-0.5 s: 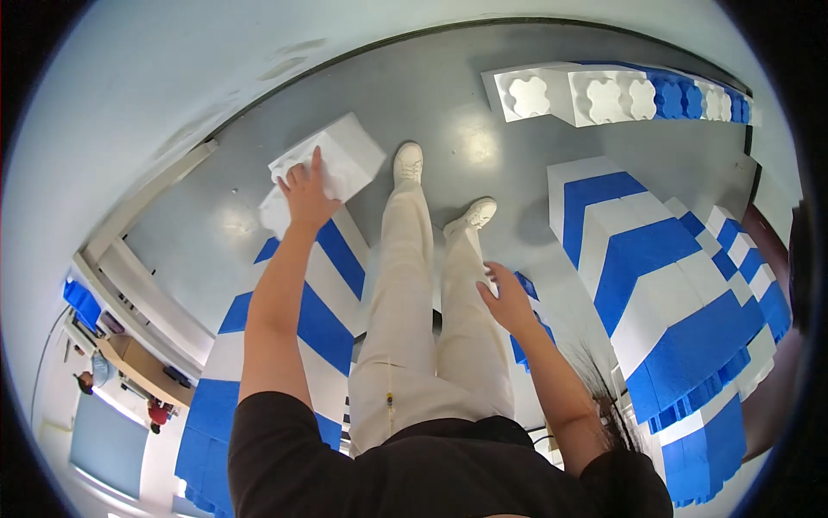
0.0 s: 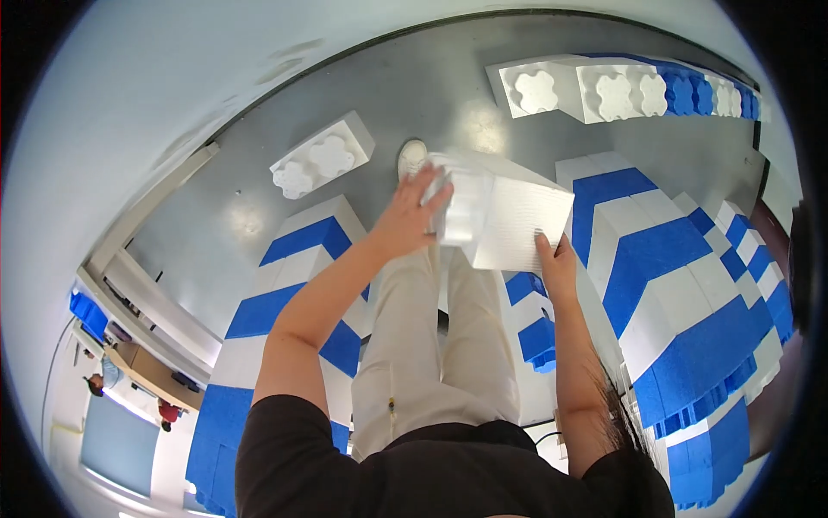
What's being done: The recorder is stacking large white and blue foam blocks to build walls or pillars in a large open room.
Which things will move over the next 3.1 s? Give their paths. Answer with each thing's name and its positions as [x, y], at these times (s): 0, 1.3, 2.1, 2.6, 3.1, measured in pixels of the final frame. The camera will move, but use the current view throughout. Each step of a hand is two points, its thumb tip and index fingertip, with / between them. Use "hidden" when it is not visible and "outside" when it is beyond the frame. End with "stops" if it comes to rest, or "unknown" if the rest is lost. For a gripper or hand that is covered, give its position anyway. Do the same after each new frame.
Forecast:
white two-stud foam block: [498, 211] [550, 260] [680, 457] [699, 482] [750, 410]
white two-stud foam block: [322, 155] [425, 150] [648, 280] [662, 293] [568, 276]
left hand: [436, 236]/[449, 184] [389, 203]/[366, 131] [619, 252]/[749, 195] [619, 279]/[754, 180] [530, 283]/[595, 204]
right hand: [537, 235]/[544, 228] [562, 293]/[566, 284] [638, 488]/[655, 464] [653, 494]/[674, 477] [710, 441]/[723, 420]

